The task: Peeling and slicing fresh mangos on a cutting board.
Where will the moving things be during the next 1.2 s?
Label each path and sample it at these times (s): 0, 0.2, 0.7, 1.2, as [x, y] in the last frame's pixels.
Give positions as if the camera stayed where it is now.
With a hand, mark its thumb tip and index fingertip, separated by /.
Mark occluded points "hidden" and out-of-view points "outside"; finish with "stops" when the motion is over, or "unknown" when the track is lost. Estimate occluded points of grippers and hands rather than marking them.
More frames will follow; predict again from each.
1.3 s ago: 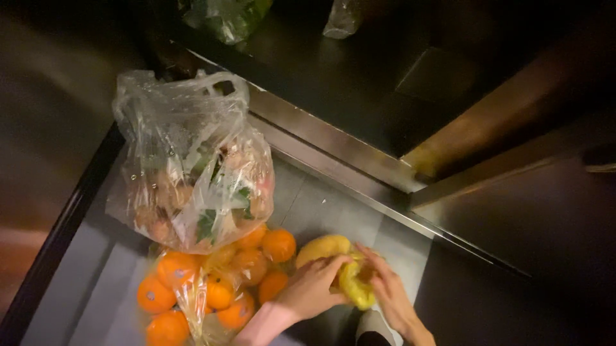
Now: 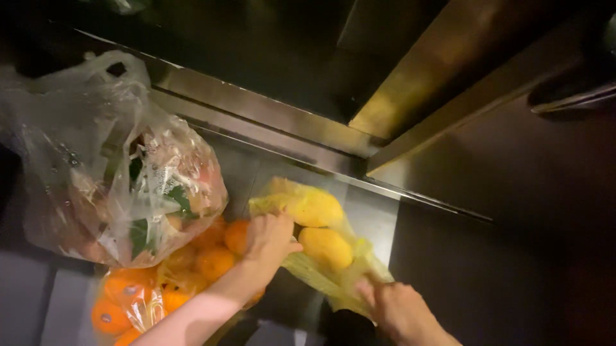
yellow mango: [326, 248] [326, 248] [322, 248] [392, 263]
left hand: [303, 232]/[285, 188] [291, 264]/[285, 220] [283, 269]/[285, 214] [307, 230]/[312, 219]
right hand: [361, 286]/[367, 274] [369, 286]/[382, 255] [315, 272]/[335, 223] [370, 279]/[391, 229]

